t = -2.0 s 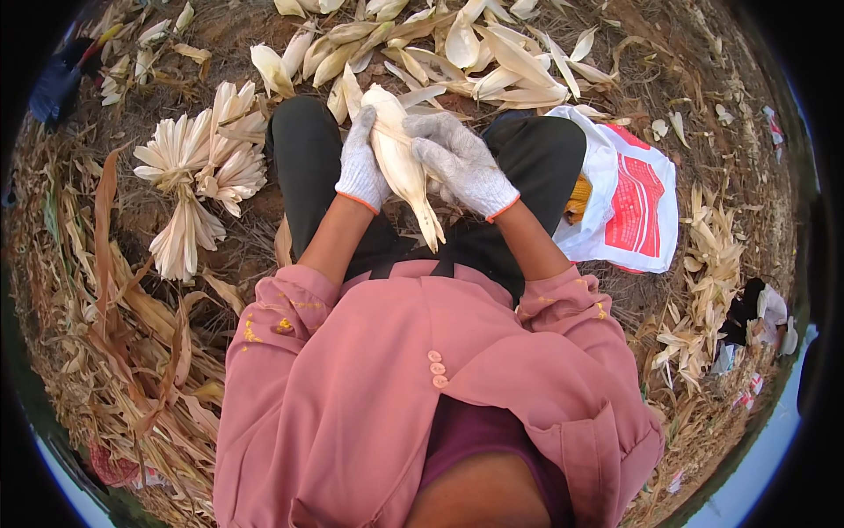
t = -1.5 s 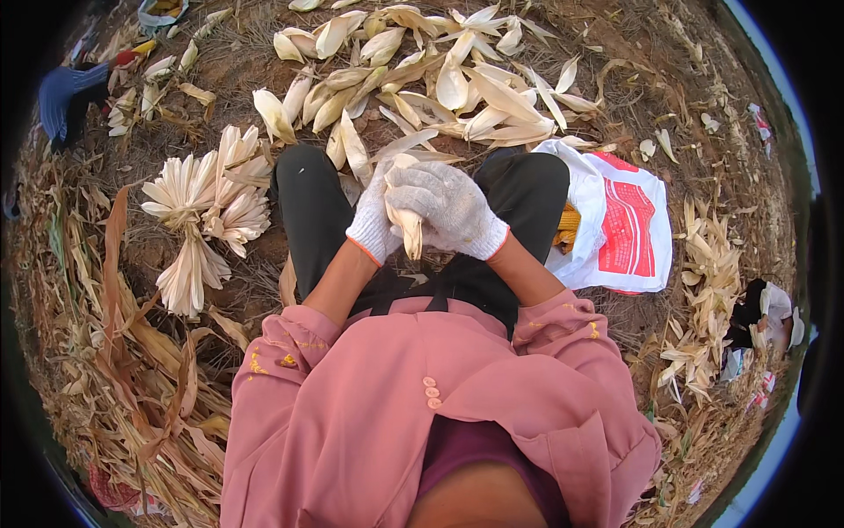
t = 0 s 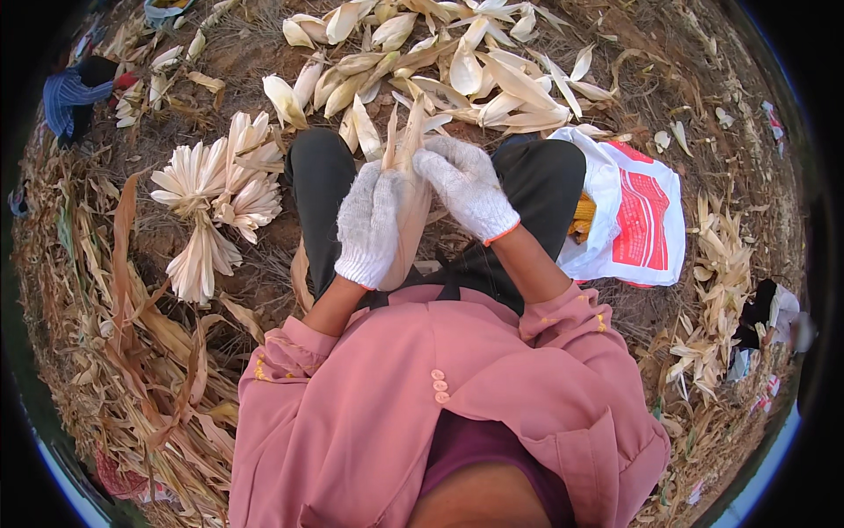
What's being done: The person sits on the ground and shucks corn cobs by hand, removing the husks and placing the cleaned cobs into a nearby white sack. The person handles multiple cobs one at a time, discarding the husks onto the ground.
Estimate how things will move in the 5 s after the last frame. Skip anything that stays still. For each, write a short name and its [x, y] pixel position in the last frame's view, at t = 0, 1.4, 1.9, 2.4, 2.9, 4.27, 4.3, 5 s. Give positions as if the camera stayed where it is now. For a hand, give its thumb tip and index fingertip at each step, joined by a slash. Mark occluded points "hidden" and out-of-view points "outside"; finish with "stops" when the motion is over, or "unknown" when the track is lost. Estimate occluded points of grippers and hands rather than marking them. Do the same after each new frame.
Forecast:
ear of corn: [406, 205] [390, 224] [300, 178] [365, 187] [388, 241] [386, 187] [390, 182] [465, 136]
broad pale corn husk: hidden hidden [482, 145] [506, 79] [495, 92] [659, 271] [645, 279] [555, 330]
left hand: [389, 180]/[389, 171] [376, 157]/[388, 146] [132, 189]/[154, 185] [196, 228]/[274, 220] [415, 193]/[416, 167] [387, 133]/[425, 125] [390, 131]/[427, 124] [459, 79]/[470, 84]
right hand: [420, 162]/[415, 159] [424, 141]/[414, 149] [564, 106]/[552, 101] [430, 132]/[418, 127] [425, 161]/[430, 144] [635, 283]/[631, 279] [623, 294]/[620, 292] [567, 244]/[572, 222]

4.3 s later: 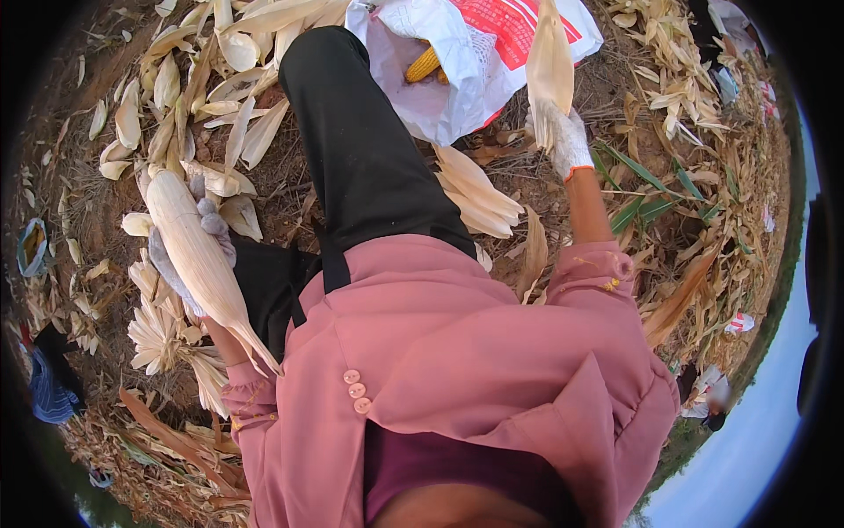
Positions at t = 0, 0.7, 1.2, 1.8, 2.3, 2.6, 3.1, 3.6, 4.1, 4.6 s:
ear of corn: [196, 251] [213, 146] [153, 127] [185, 133] [199, 154] [188, 142] [133, 139] [130, 144] [129, 148] [127, 152]
broad pale corn husk: [550, 69] [466, 215] hidden hidden hidden hidden hidden hidden hidden hidden
narrow pale corn husk: hidden hidden hidden [123, 35] [215, 18] outside [210, 19] stops
left hand: [153, 229]/[179, 177] [154, 128]/[181, 104] [114, 124]/[136, 98] [149, 105]/[173, 91] [190, 113]/[206, 102] [168, 109]/[193, 101] [101, 149]/[119, 133] [110, 145]/[122, 139] [109, 149]/[121, 144] [102, 154]/[114, 149]
right hand: [542, 100]/[540, 99] [394, 122]/[387, 92] [184, 142]/[181, 115] outside/[123, 23] outside outside [136, 154]/[141, 123] [142, 137]/[148, 124] [149, 129]/[161, 125] [160, 136]/[166, 136]

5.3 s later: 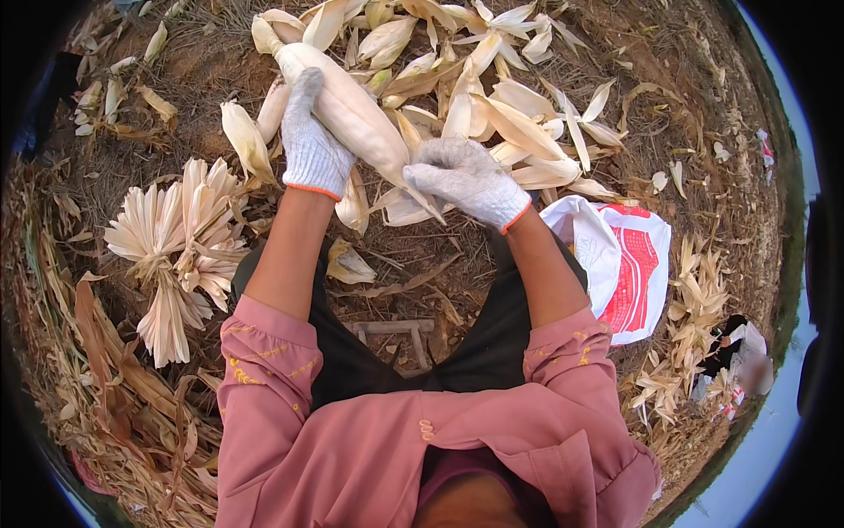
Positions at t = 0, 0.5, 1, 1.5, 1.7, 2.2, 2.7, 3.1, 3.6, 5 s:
ear of corn: [347, 114] [349, 120] [364, 125] [376, 118] [376, 119] [373, 119] [389, 125] [391, 125] [400, 130] [410, 147]
left hand: [314, 71]/[325, 70] [302, 75]/[332, 71] [325, 75]/[348, 81] [362, 92]/[361, 79] [371, 95]/[363, 79] [382, 96]/[349, 80] [382, 97]/[373, 84] [384, 99]/[377, 83] [402, 106]/[387, 85] [430, 130]/[398, 99]
right hand: [410, 174]/[415, 186] [415, 176]/[402, 193] [419, 142]/[414, 126] [413, 152]/[416, 138] [415, 153]/[418, 138] [415, 148]/[417, 137] [426, 133]/[428, 132] [420, 137]/[423, 130] [434, 135]/[438, 134] [444, 136]/[452, 134]

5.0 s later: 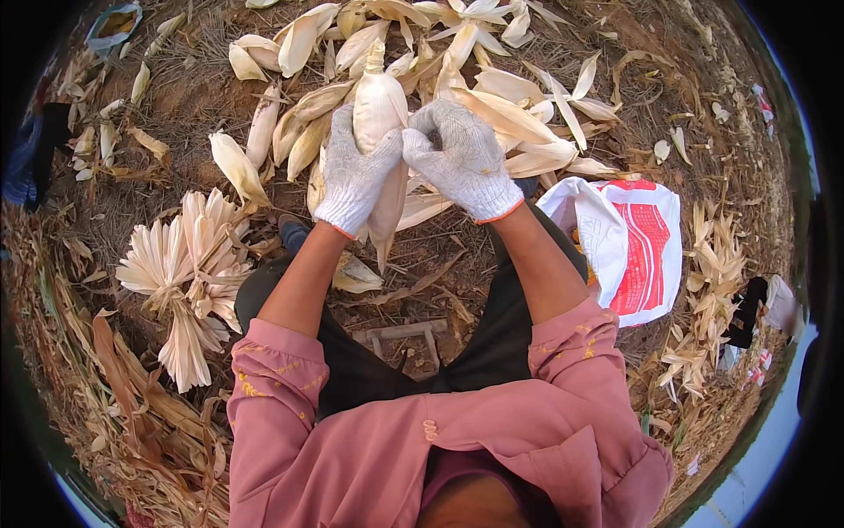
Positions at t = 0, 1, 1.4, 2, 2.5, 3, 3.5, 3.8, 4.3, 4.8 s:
ear of corn: [382, 156] [388, 168] [390, 166] [390, 173] [397, 169] [366, 153] [358, 160] [350, 159] [344, 152] [384, 211]
left hand: [401, 135]/[367, 108] [414, 149]/[383, 116] [414, 146]/[388, 120] [420, 162]/[395, 124] [405, 150]/[393, 117] [351, 112]/[352, 105] [320, 106]/[335, 103] [288, 106]/[324, 99] [290, 110]/[333, 96] [358, 144]/[389, 143]
right hand: [411, 140]/[421, 136] [420, 127]/[418, 113] [423, 126]/[422, 105] [431, 123]/[424, 115] [426, 119]/[417, 114] [383, 184]/[387, 136] [389, 184]/[372, 140] [394, 195]/[366, 158] [394, 170]/[366, 151] [373, 231]/[348, 200]

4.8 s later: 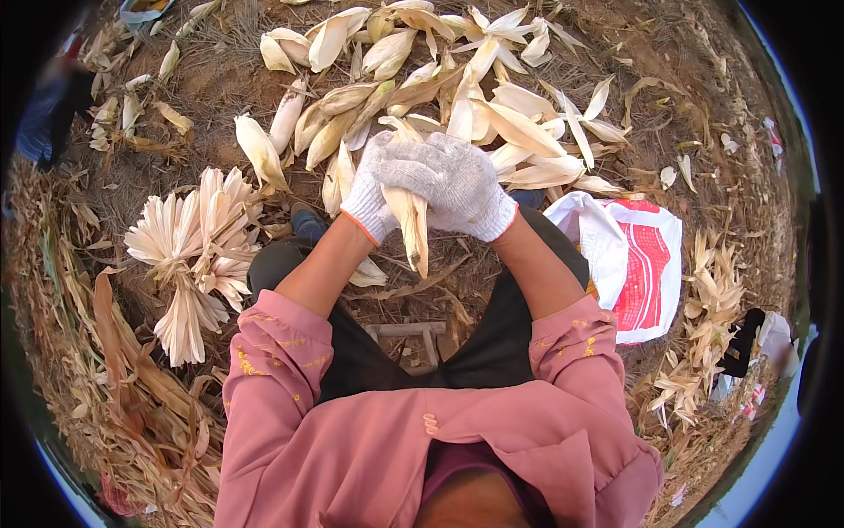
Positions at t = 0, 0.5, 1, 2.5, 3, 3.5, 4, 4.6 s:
ear of corn: [406, 191] [422, 314] [413, 362] [356, 283] [299, 234] [373, 283] [421, 254] [415, 213]
long tan corn husk: hidden hidden hidden [497, 399] [515, 306] [473, 409] [451, 276] [521, 394]
left hand: [387, 133]/[417, 134] [416, 353]/[441, 281] [408, 374]/[414, 324] [314, 233]/[310, 203] [216, 200]/[227, 185] [291, 197]/[308, 177] [407, 175]/[426, 171] [386, 233]/[426, 218]
right hand: [395, 206]/[379, 171] [447, 268]/[428, 228] [447, 310]/[460, 312] [567, 438]/[578, 427] [509, 347]/[531, 313] [459, 380]/[460, 355] [445, 385]/[443, 363] [520, 423]/[542, 411]

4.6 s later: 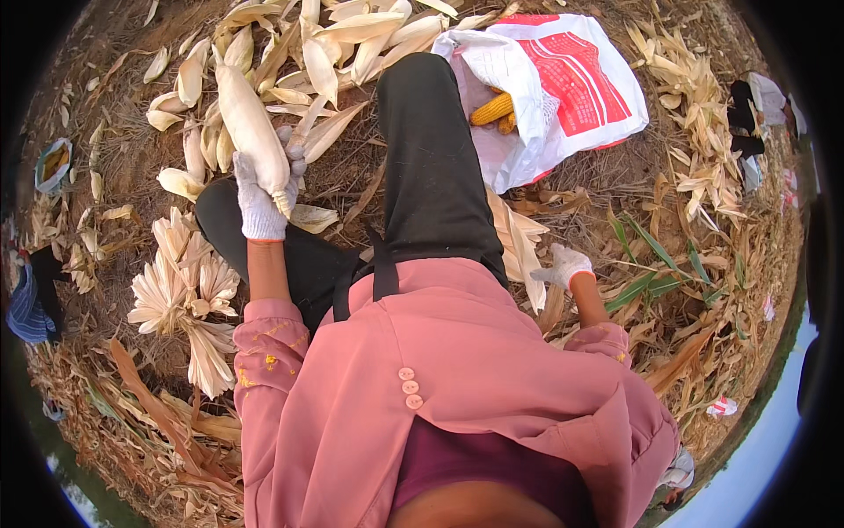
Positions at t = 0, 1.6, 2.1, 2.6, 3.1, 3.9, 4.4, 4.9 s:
ear of corn: [253, 129] [316, 214] [308, 224] [305, 229] [307, 236] [285, 240] [228, 247] [218, 238]
thin tan corn husk: hidden hidden hidden hidden hidden hidden [335, 169] [326, 76]
left hand: [234, 155]/[273, 130] [309, 209]/[300, 179] [282, 197]/[273, 181] [263, 193]/[271, 188] [263, 190]/[278, 180] [230, 190]/[237, 169] [141, 238]/[148, 230] [111, 288]/[123, 276]
right hand: [536, 273]/[556, 251] [301, 177]/[292, 136] [294, 204]/[283, 147] [297, 212]/[282, 160] [271, 199]/[258, 161] [252, 195]/[250, 176] [380, 86]/[377, 67] [299, 184]/[302, 145]

